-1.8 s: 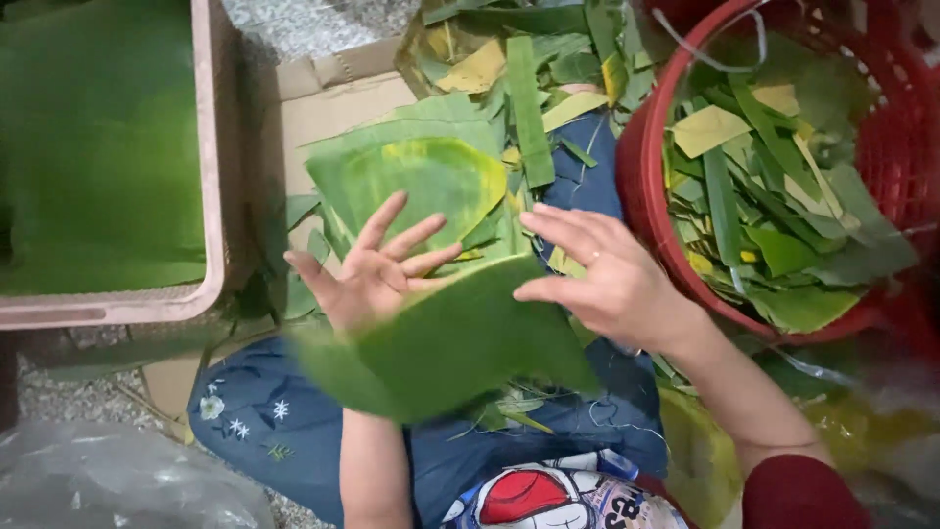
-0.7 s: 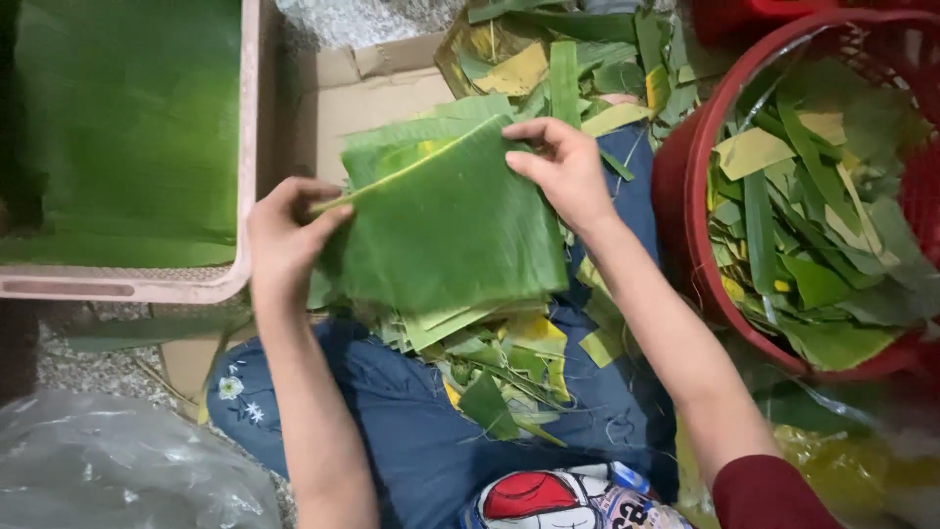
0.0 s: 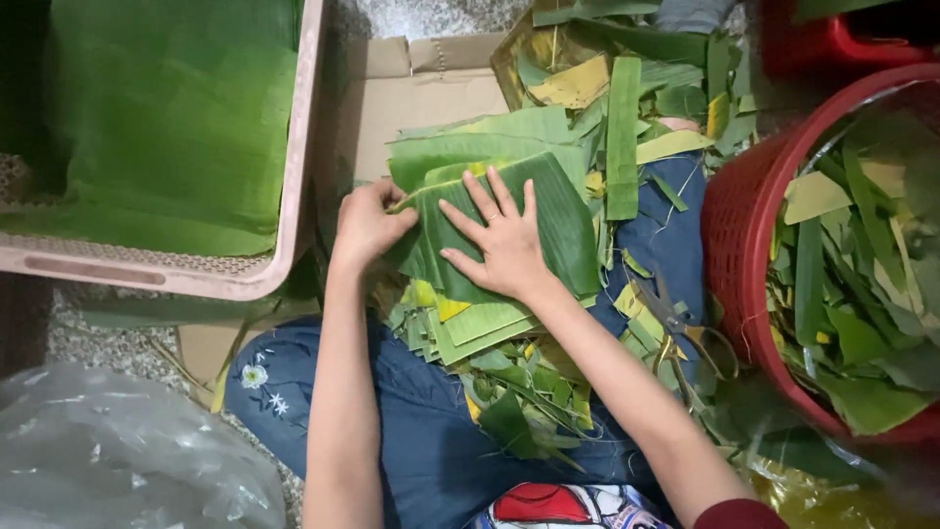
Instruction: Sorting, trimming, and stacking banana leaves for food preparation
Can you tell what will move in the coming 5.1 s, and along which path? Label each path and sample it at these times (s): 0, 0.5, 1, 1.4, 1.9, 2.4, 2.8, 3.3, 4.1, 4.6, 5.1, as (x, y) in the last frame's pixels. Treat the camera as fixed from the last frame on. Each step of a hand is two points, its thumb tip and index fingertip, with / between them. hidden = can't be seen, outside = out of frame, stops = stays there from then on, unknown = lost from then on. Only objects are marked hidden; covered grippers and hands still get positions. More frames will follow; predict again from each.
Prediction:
dark green ribbed banana leaf: (507, 228) (503, 228) (486, 232) (498, 231) (498, 231) hidden hidden hidden hidden hidden hidden
large pale banana leaf sheet: (176, 125) (176, 125) (176, 125) (176, 125) (127, 139) (507, 222) (529, 228) (518, 230) stops
long narrow green leaf strip: hidden hidden hidden hidden hidden hidden hidden (574, 408) (622, 429) stops
curled light green leaf piece: hidden hidden hidden hidden hidden hidden hidden hidden (781, 205) (780, 197) (825, 216)
left hand: (409, 215)/(406, 206) (357, 192)/(340, 187) (446, 225)/(402, 209) (243, 157)/(240, 108) (195, 112)/(201, 117) (516, 349)/(513, 349) (471, 356)/(493, 337) (541, 277)/(537, 235) (534, 282)/(528, 241) (532, 279)/(531, 244) (539, 275)/(539, 243)
right hand: (441, 251)/(437, 205) (440, 252)/(435, 210) (516, 222)/(544, 177) (634, 239)/(658, 203) (660, 252)/(668, 226) (644, 271)/(592, 235) (581, 299)/(585, 301) (629, 522)/(635, 524) outside (775, 221)/(776, 234) (826, 264)/(830, 247)

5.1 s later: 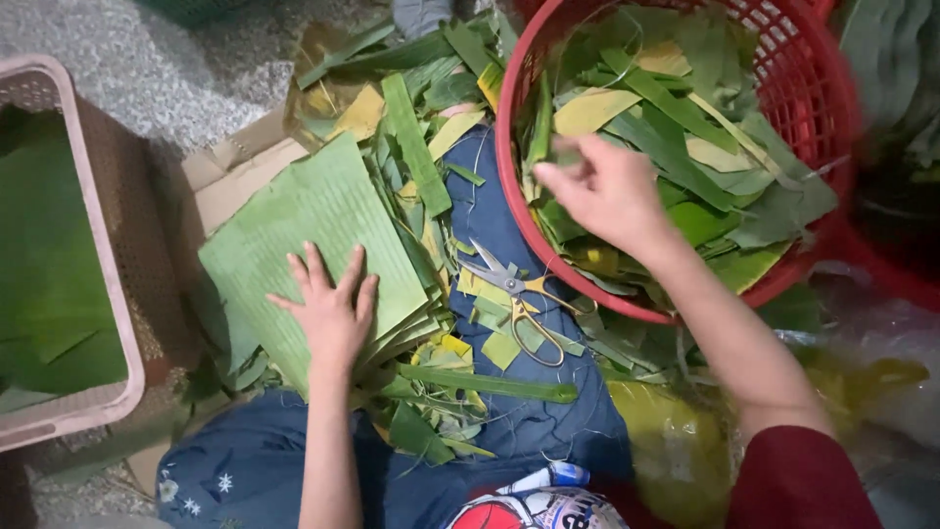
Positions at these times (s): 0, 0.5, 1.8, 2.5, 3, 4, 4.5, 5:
gold-handled scissors: (515, 289) (515, 289) (515, 289) (515, 289) (515, 289) (521, 375) (521, 369) (524, 366)
curled light green leaf piece: (540, 132) (459, 302) (453, 357) (441, 375) (453, 427) (367, 278) (390, 292) (406, 314)
yellow-edged green leaf strip: hidden hidden hidden (509, 253) (523, 227) stops
left hand: (378, 280)/(367, 254) (486, 348)/(468, 309) (442, 398)/(440, 390) (420, 420)/(412, 402) (441, 425)/(441, 416) (379, 305)/(363, 288) (397, 318)/(391, 303) (416, 322)/(402, 306)
right hand: (543, 173)/(552, 156) (518, 340)/(507, 311) (490, 345)/(499, 369) (499, 378)/(510, 326) (492, 390)/(485, 387) (549, 429)/(507, 375) (534, 445)/(508, 364) (526, 435)/(509, 355)

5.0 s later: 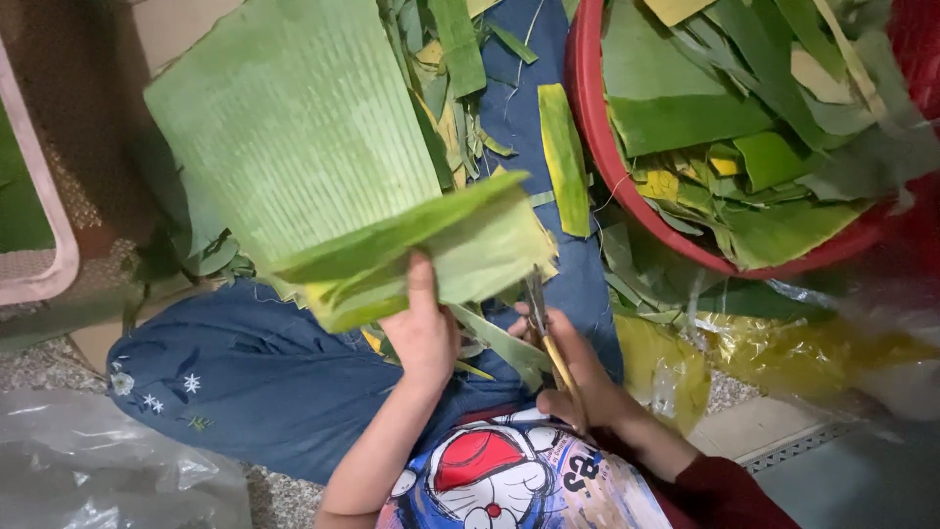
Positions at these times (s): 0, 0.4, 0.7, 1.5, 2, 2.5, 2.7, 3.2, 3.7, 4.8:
gold-handled scissors: (543, 331) (555, 320) (568, 326) (577, 282) (555, 248) stops
curled light green leaf piece: (411, 253) (462, 274) (476, 269) (467, 271) (432, 276) (256, 209) (236, 143) (258, 123) (271, 129) (271, 129)
left hand: (422, 264)/(404, 239) (466, 278)/(431, 248) (485, 289)/(456, 257) (471, 294)/(448, 263) (467, 319)/(460, 299) (308, 251)/(279, 217) (243, 175)/(210, 165) (381, 198)/(354, 135) (379, 220)/(361, 157) (350, 314)/(340, 273)
right hand: (539, 409)/(519, 309) (549, 373)/(533, 308) (549, 356)/(545, 300) (562, 300)/(557, 280) (480, 358)/(470, 289) (387, 204)/(376, 192) (357, 153)/(353, 135) (399, 124)/(392, 117) (645, 173)/(638, 109) (895, 46)/(903, 39)

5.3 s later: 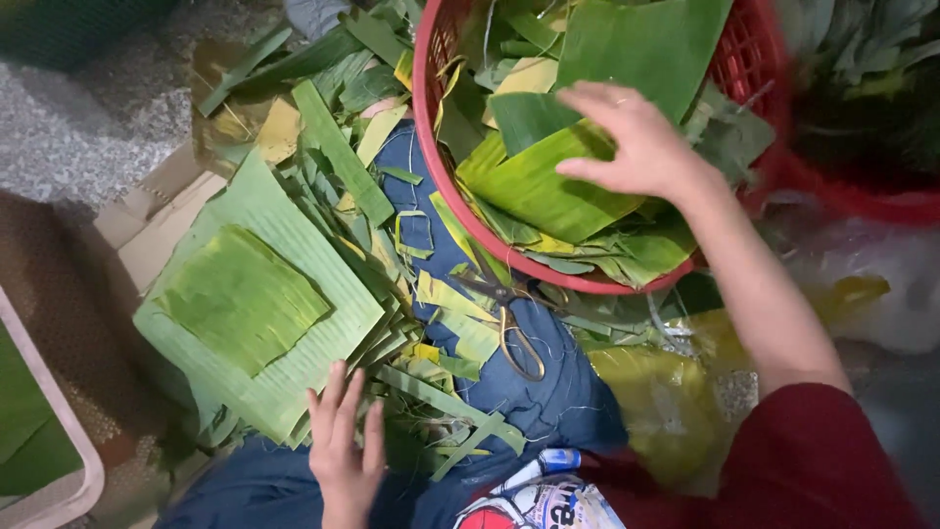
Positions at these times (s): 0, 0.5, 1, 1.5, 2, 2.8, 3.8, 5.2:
small square lime-green leaf piece: (546, 184) (480, 272) (449, 333) (450, 401) (353, 378) (269, 271) (279, 277) (279, 277)
long tapered green leaf piece: (646, 51) (646, 51) (646, 51) (646, 51) (646, 51) (646, 51) (658, 73) (296, 250)
left hand: (378, 409)/(360, 377) (482, 410)/(480, 361) (441, 382)/(439, 366) (386, 373)/(413, 345) (301, 359)/(296, 352) (295, 291)/(266, 260) (273, 310)/(265, 286) (261, 302)/(265, 299)
right hand: (563, 169)/(560, 91) (521, 341)/(511, 323) (485, 344)/(483, 338) (480, 344)/(456, 377) (360, 311)/(360, 308) (315, 249)/(283, 214) (707, 37)/(713, 14) (363, 259)/(356, 250)

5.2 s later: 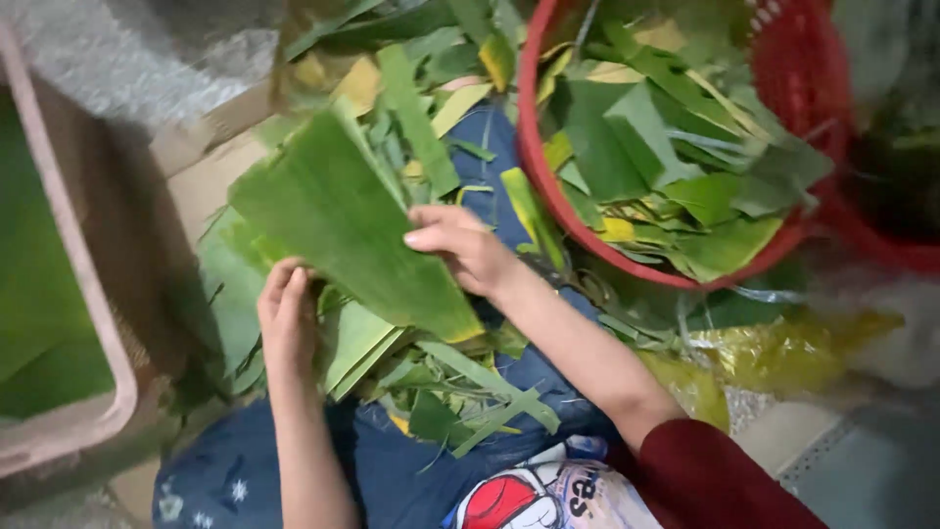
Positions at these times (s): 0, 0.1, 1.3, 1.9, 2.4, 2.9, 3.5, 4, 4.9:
long tapered green leaf piece: (350, 220) (435, 185) (671, 48) stops
green leaf piece with yellow corner: hidden hidden (525, 87) (339, 252) (320, 167) (303, 243) (314, 248) (294, 250) (305, 240)
left hand: (303, 269)/(306, 266) (303, 269)/(315, 255) (306, 274)/(326, 258) (303, 280)/(299, 263) (237, 294)/(306, 251) (292, 284)/(267, 267) (285, 288)/(233, 249) (303, 267)/(306, 232) (382, 264)/(370, 227)
right hand: (419, 239)/(411, 229) (503, 214)/(512, 199) (562, 158)/(558, 172) (344, 344)/(300, 274) (409, 192)/(393, 178) (383, 257)/(386, 255) (384, 237)/(393, 254) (388, 250)/(400, 252) (489, 221)/(474, 213)

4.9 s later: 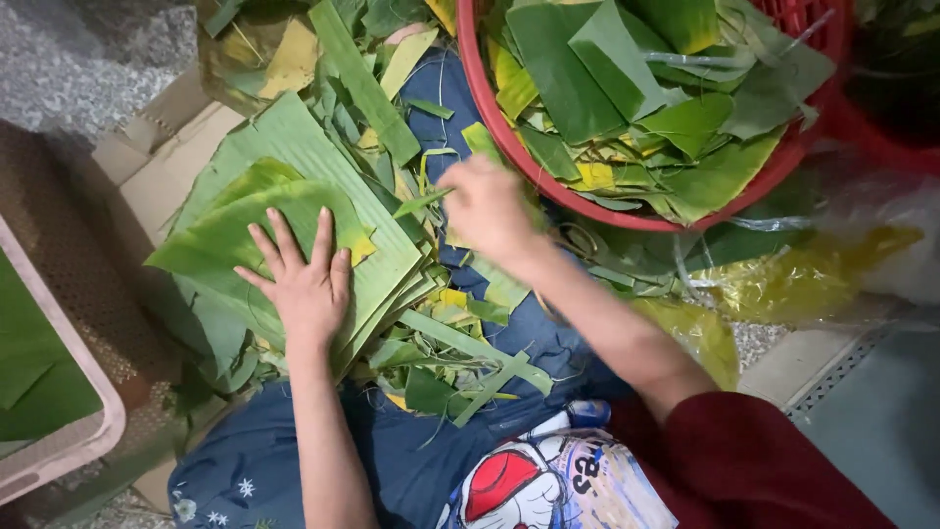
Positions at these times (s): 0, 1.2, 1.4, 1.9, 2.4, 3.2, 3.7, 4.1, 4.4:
dark green rectangular leaf piece: (562, 73) (190, 328) (264, 252) (272, 245) (287, 238) (265, 245) (280, 237) stops
left hand: (348, 251)/(331, 214) (338, 279)/(331, 279) (349, 284)/(340, 280) (353, 248)/(320, 212) (354, 252)/(340, 217) (359, 254)/(341, 222) (210, 275)/(183, 261) (90, 293)/(87, 327) (17, 341)/(3, 355)
right hand: (451, 192)/(434, 186) (232, 227)/(202, 218) (298, 188)/(281, 163) (337, 180)/(318, 150) (366, 180)/(347, 140) (332, 197)/(330, 143) (334, 230)/(332, 166) (338, 225)/(341, 157) (341, 214)/(344, 150)

